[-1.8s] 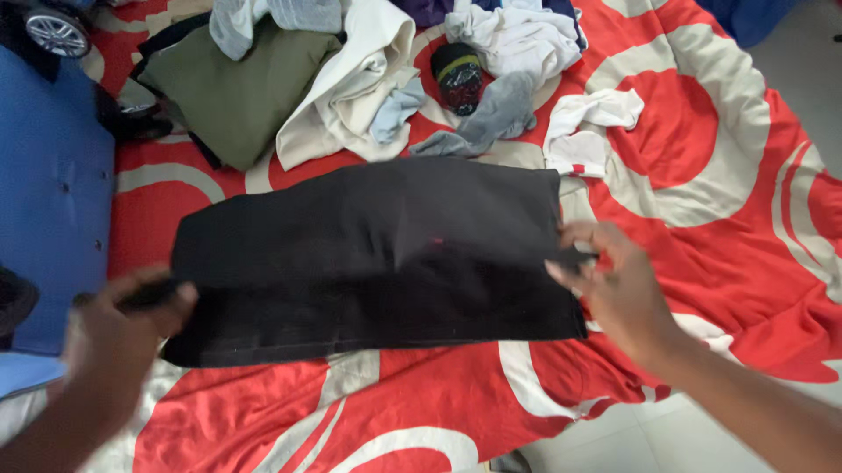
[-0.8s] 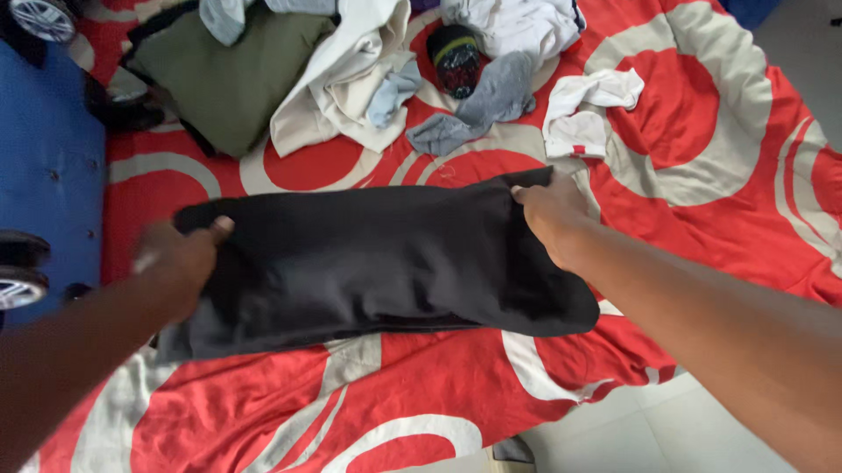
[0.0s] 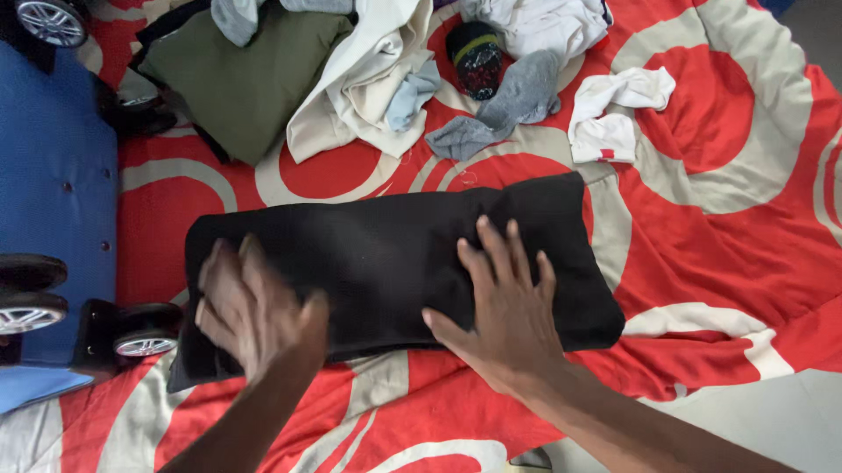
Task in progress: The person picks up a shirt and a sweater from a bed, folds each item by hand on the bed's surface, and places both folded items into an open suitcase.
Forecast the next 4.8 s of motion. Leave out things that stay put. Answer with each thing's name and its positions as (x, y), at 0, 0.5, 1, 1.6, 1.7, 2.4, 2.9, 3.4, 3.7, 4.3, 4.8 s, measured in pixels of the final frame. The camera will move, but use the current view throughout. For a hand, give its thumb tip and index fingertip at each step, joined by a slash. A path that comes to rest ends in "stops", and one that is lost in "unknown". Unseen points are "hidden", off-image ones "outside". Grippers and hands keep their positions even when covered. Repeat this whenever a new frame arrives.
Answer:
black shirt: (392, 273) (376, 261) (381, 280) (387, 293) (400, 285) (505, 297) (477, 299) (484, 294) (476, 298) (484, 285) (489, 283)
left hand: (321, 295)/(256, 237) (299, 241)/(250, 208) (248, 274)/(182, 268) (268, 319)/(251, 288) (296, 304)/(280, 247) (505, 296)/(480, 257) (419, 228)/(385, 238) (431, 259)/(381, 231) (422, 255)/(342, 262) (445, 263)/(371, 285) (436, 255)/(373, 294)
right hand: (431, 315)/(465, 237) (363, 265)/(381, 204) (385, 275)/(413, 214) (375, 307)/(398, 239) (377, 319)/(401, 255) (484, 250)/(507, 251) (504, 252)/(520, 257) (521, 254)/(536, 249) (533, 254)/(548, 241) (545, 241)/(554, 241) (530, 248)/(589, 236)

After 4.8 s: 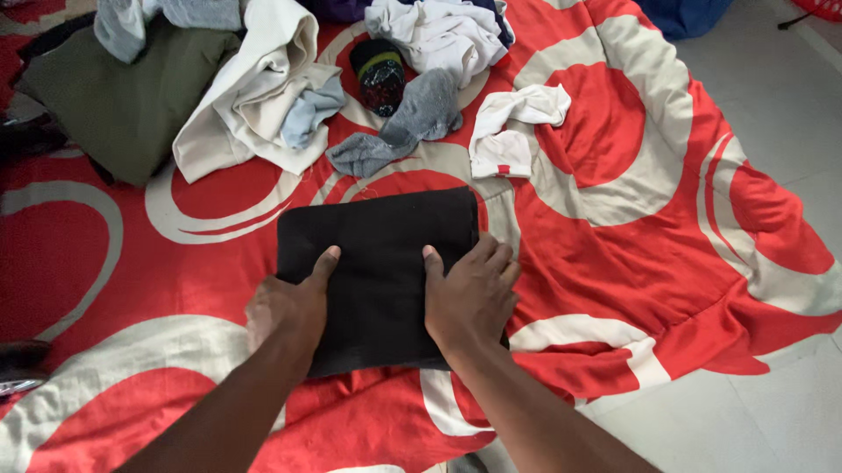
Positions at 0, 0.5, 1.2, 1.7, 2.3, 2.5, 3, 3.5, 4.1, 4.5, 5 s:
black shirt: (382, 280) (392, 307) outside outside outside outside outside outside hidden hidden hidden
left hand: (339, 254)/(282, 296) (341, 303)/(349, 317) outside outside outside outside outside outside (191, 49)/outside (300, 36)/outside (255, 21)/outside
right hand: (428, 245)/(485, 232) (438, 277)/(437, 287) (5, 63)/(55, 150) outside outside outside outside outside (211, 9)/(230, 14) (331, 16)/(334, 23) outside

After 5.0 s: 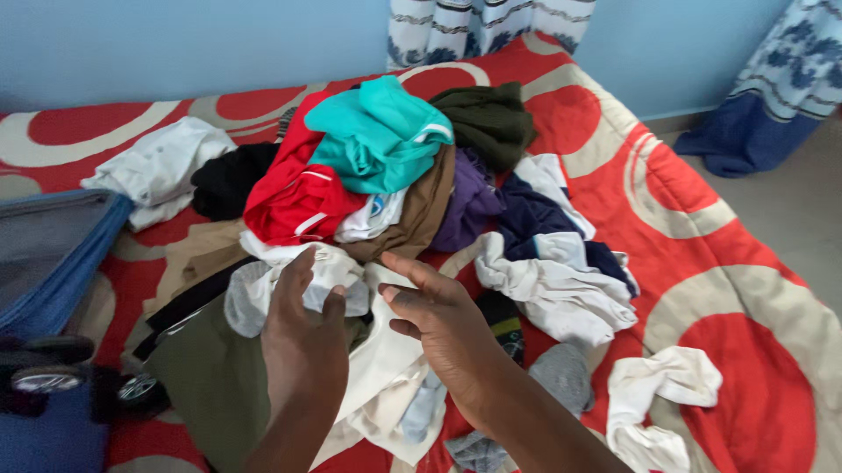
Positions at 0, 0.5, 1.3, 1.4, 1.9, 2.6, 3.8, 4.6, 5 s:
bunch of red, teal, white and brown clothes: (358, 164) (358, 164) (358, 164) (358, 164) (358, 164) (358, 164) (365, 194) (394, 218) (396, 202)
left hand: (341, 290)/(309, 253) (239, 385)/(178, 370) (241, 434)/(224, 423) (242, 426)/(228, 411) (255, 341)/(197, 304) (307, 244)/(266, 223) (340, 305)/(326, 263) (398, 182)/(374, 173) (276, 191)/(277, 190)
right hand: (392, 292)/(384, 263) (296, 352)/(288, 323) (260, 410)/(252, 376) (265, 413)/(263, 385) (261, 365)/(252, 333) (308, 278)/(324, 225) (300, 247)/(304, 207) (411, 203)/(422, 185) (388, 250)/(384, 169)

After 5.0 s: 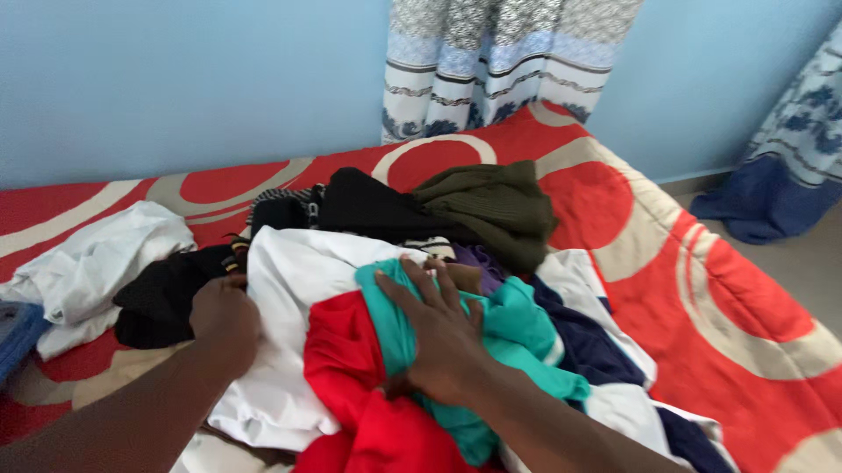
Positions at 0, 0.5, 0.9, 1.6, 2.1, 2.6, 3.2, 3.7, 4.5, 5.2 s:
black V-neck sweater with striped trim: (243, 250) (250, 266) (220, 271) outside hidden hidden hidden hidden hidden hidden
left hand: (236, 288)/(238, 282) (262, 295)/(254, 296) (217, 275)/(233, 274) unknown
right hand: (383, 405)/(377, 278) (400, 381)/(385, 268) (416, 386)/(405, 262) unknown

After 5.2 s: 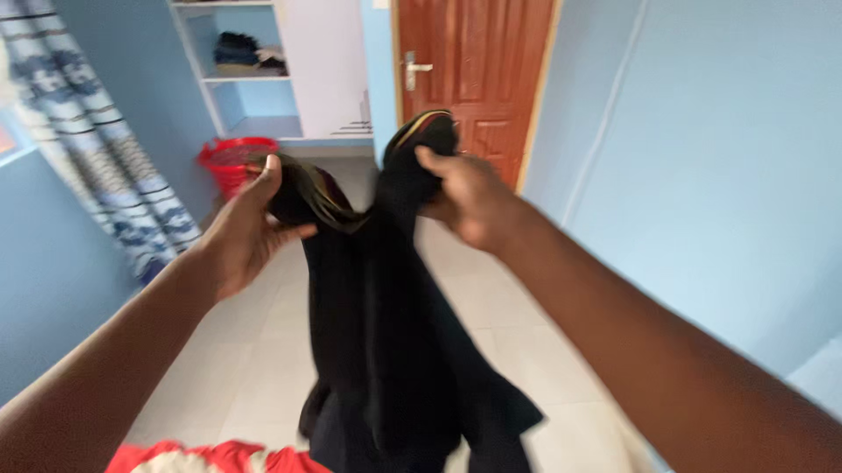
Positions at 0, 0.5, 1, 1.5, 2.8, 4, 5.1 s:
black V-neck sweater with striped trim: (388, 328) (390, 235) (409, 254) (403, 267) (392, 295) (403, 313) (357, 281)
left hand: (272, 172)/(289, 173) (360, 144)/(368, 136) (374, 296)/(353, 276) (364, 199)/(367, 200) (333, 178)/(337, 173) (350, 198)/(351, 181) (161, 228)/(167, 240)
right hand: (419, 148)/(402, 156) (359, 261)/(413, 184) (459, 120)/(418, 137) (435, 140)/(403, 160) (379, 233)/(391, 199) (342, 198)/(373, 162) (394, 149)/(389, 169)

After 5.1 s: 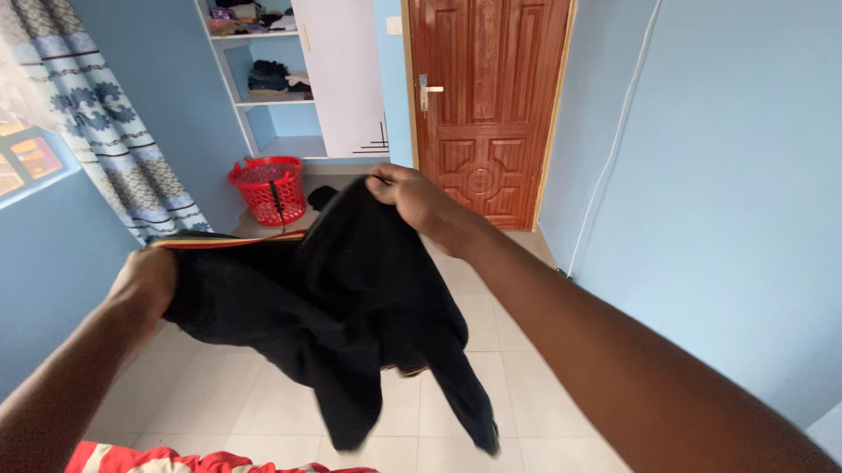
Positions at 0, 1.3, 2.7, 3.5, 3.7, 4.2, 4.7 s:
black V-neck sweater with striped trim: (342, 302) (328, 340) (359, 341) (371, 369) (373, 380) (300, 427) (321, 402)
left hand: (169, 248)/(176, 259) (245, 174)/(288, 187) (280, 293)/(284, 293) (313, 466)/(335, 407) outside/(343, 433) (148, 340)/(141, 353) (134, 300)/(125, 305)
right hand: (368, 177)/(365, 196) (282, 247)/(271, 211) (391, 210)/(384, 195) (302, 230)/(299, 210) (309, 233)/(308, 216) (417, 291)/(410, 263) (415, 246)/(417, 251)

